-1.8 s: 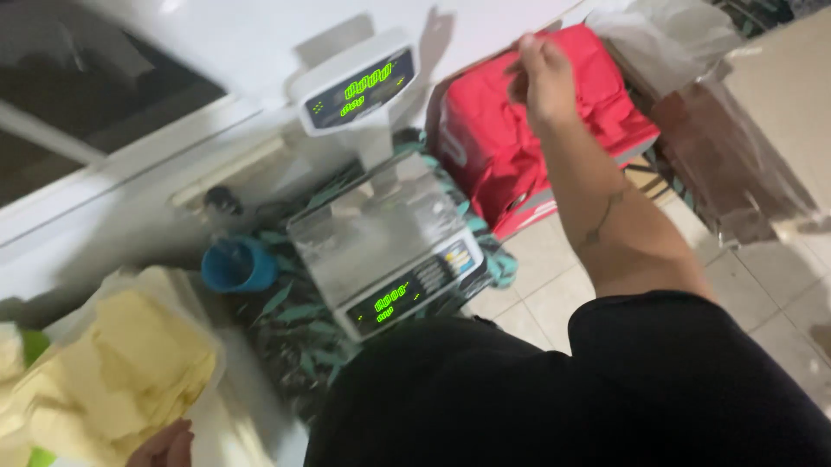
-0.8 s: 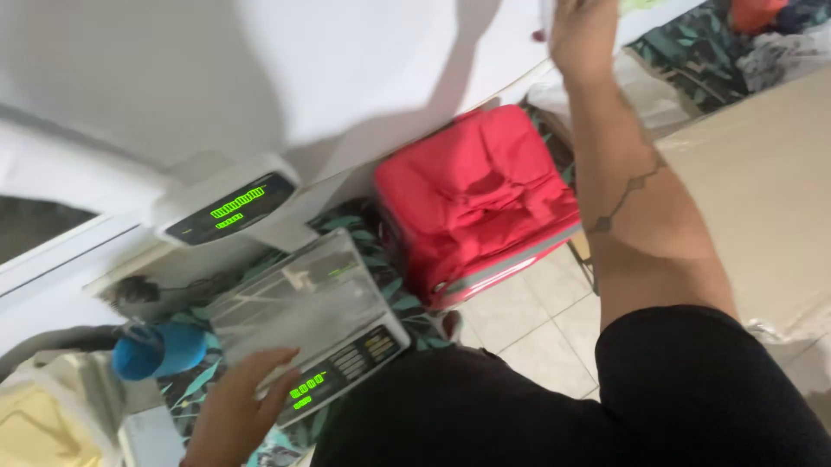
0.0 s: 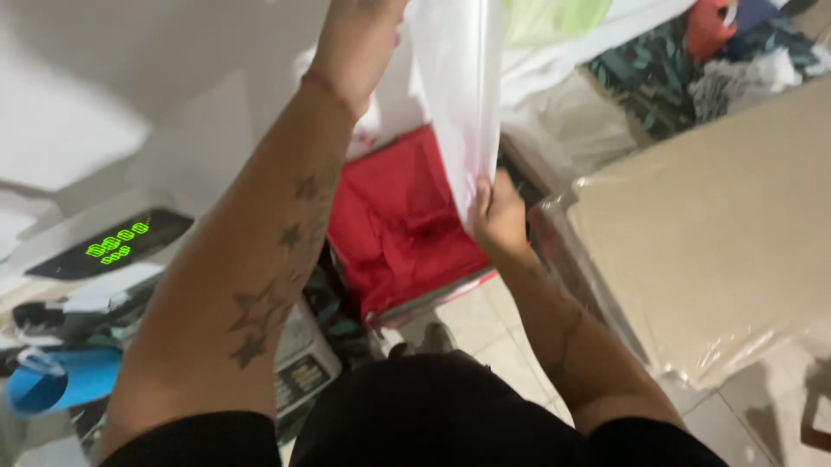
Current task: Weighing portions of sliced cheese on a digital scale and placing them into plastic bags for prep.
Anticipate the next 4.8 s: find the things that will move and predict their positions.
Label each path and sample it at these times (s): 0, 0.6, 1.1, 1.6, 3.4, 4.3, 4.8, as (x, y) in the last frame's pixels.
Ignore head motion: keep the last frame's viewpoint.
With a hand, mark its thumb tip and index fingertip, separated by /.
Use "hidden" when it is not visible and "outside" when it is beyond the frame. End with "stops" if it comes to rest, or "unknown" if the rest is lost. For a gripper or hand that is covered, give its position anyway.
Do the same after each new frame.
translucent plastic bag: (461, 110) (383, 268) (519, 157) (425, 191) (394, 269) (428, 170) (369, 367)
translucent plastic bag: hidden hidden hidden hidden hidden (374, 73) (370, 379)
translucent plastic bag: hidden hidden (442, 59) (481, 107) (438, 289) (422, 191) (368, 374)
left hand: outside/(400, 12) outside (473, 142)/(476, 134) outside/(468, 12) unknown
right hand: (480, 178)/(478, 178) (442, 270)/(440, 268) (484, 127)/(486, 128) (504, 201)/(497, 195) (504, 137)/(507, 149) (441, 211)/(451, 211) (412, 291)/(413, 282)

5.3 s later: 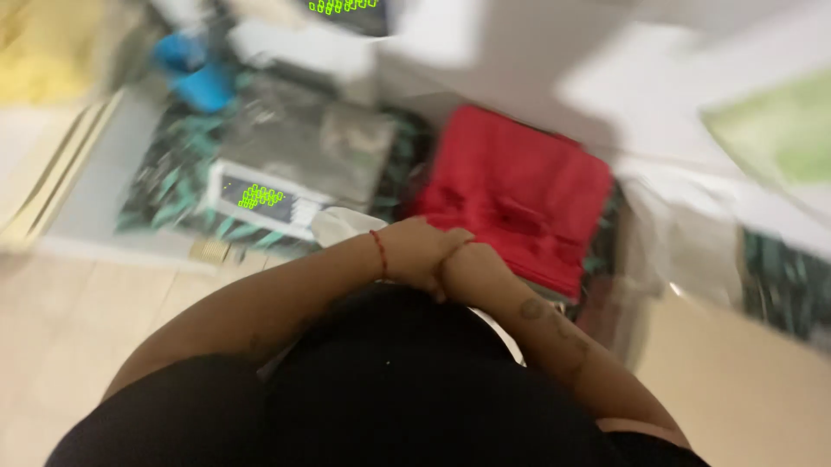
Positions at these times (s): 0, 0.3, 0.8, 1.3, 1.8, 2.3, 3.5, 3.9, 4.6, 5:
translucent plastic bag: (345, 226) (350, 310) (178, 358) (70, 279) outside (22, 257) (43, 243) (55, 259) (128, 240) (109, 229)
translucent plastic bag: (338, 226) (352, 303) (166, 339) (51, 281) outside outside outside stops
translucent plastic bag: (341, 226) (365, 295) (197, 319) (83, 285) outside outside outside stops
left hand: (442, 296)/(469, 241) (325, 318)/(326, 306) (97, 383)/(104, 374) outside outside outside (19, 272)/outside (97, 276)/(115, 265) (151, 236)/(171, 228) (104, 258)/(115, 229)
right hand: (435, 279)/(434, 265) (370, 306)/(366, 296) (222, 352)/(219, 338) (125, 263)/(147, 259) (98, 226)/(109, 231) (67, 261)/(85, 268) (37, 283)/(71, 287) (37, 279)/(39, 264) (132, 255)/(141, 261) (140, 232)/(154, 229)

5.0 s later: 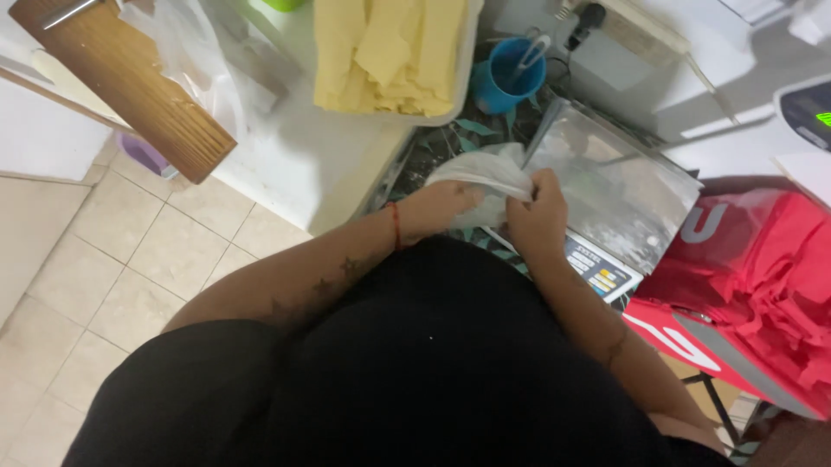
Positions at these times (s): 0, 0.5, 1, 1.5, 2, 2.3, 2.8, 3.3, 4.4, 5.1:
translucent plastic bag: (483, 182) (444, 182) (442, 182) (438, 184) (439, 179) (438, 180) (437, 181) (438, 179) (451, 168) (474, 168)
folded stack of cheese slices: (340, 45) outside outside outside outside outside (346, 48) (344, 43) (386, 66) (450, 180)
left hand: (470, 207)/(485, 182) (354, 5)/outside (363, 17)/outside (359, 8)/outside (353, 29)/outside (344, 9)/outside (327, 39)/(340, 29) (343, 52)/(330, 19) (390, 81)/(371, 44) (432, 190)/(458, 163)
right hand: (514, 191)/(526, 192) (480, 197)/(494, 199) (478, 196)/(489, 197) (472, 201)/(483, 203) (476, 195)/(487, 196) (474, 198)/(485, 199) (476, 197)/(488, 198) (476, 198)/(487, 199) (483, 177)/(490, 179) (480, 173)/(473, 171)

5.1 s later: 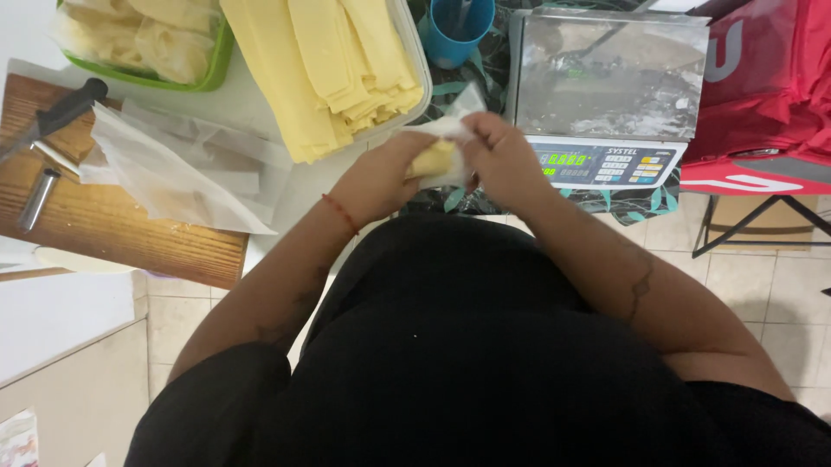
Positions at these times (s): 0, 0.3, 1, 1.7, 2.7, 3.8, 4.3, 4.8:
translucent plastic bag: (448, 140) (454, 142) (574, 113) (599, 54) (604, 66) stops
folded stack of cheese slices: (432, 160) (447, 162) (539, 123) (580, 70) (603, 71) stops
small piece of sliced cheese: hidden hidden hidden hidden hidden (297, 49) (273, 33) (277, 36)
left hand: (422, 176)/(434, 138) (434, 181)/(429, 148) (501, 164)/(514, 113) (538, 128)/(549, 74) (269, 73)/(248, 50) (270, 65)/(276, 50) outside (236, 24)/(247, 6)
right hand: (461, 139)/(453, 139) (466, 153)/(463, 156) (558, 138)/(559, 142) (585, 101)/(593, 94) (586, 157)/(592, 163) (581, 170)/(585, 175) (486, 144)/(491, 126) (319, 47)/(317, 7)

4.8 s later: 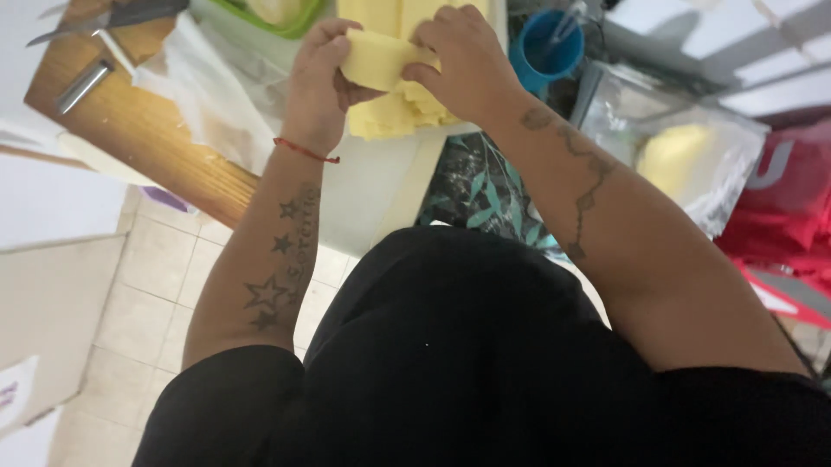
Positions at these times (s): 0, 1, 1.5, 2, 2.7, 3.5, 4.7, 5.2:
translucent plastic bag: (688, 166) (688, 166) (688, 166) (688, 166) (688, 166) (698, 183) (755, 181) (745, 171)
folded stack of cheese slices: (673, 156) (673, 156) (673, 156) (673, 156) (673, 156) (673, 156) (717, 177) (718, 169)
small piece of sliced cheese: (374, 60) (393, 92) (381, 87) (388, 118) (547, 165) (690, 182) hidden hidden
small piece of sliced cheese: (409, 61) (425, 88) (418, 94) (446, 48) (471, 39) stops
left hand: (342, 41)/(355, 26) (409, 99)/(407, 95) (401, 111)/(398, 112) (390, 95)/(405, 94) (505, 156)/(514, 123) (519, 176)/(526, 176) (498, 180)/(493, 168) (492, 201)/(484, 182)
right hand: (409, 78)/(419, 42) (424, 93)/(427, 77) (422, 101)/(421, 90) (433, 53)/(447, 15) (550, 182)/(549, 176) (708, 187)/(715, 176) (730, 225)/(762, 218) (731, 189)/(749, 189)

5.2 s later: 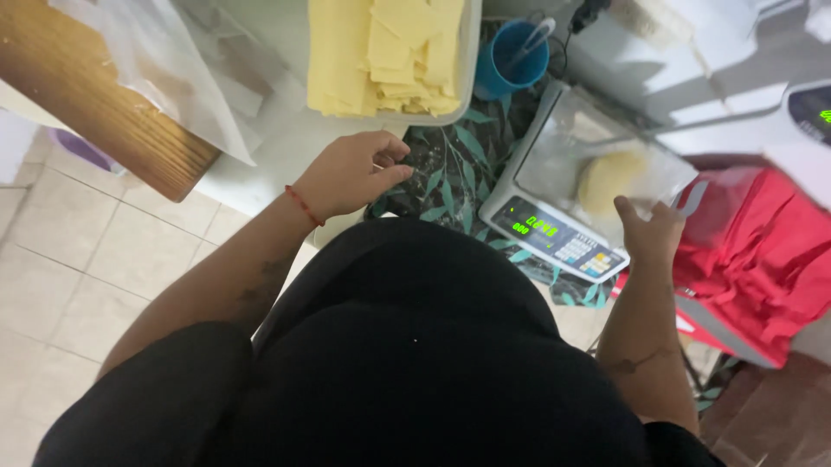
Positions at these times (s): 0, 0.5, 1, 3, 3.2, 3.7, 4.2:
translucent plastic bag: (630, 185) (595, 196) (485, 169) hidden hidden hidden hidden
translucent plastic bag: (175, 71) (175, 71) (175, 71) (175, 71) (191, 62) (279, 124) (363, 152)
folded stack of cheese slices: (610, 182) (568, 199) (451, 206) hidden hidden hidden hidden
left hand: (406, 173)/(402, 154) (410, 187)/(407, 151) (448, 213)/(470, 172) unknown
right hand: (618, 201)/(632, 204) (617, 187)/(626, 190) (535, 153)/(542, 152) (464, 194)/(462, 187) (459, 193)/(458, 184) (387, 187)/(390, 136) (423, 169)/(429, 168)

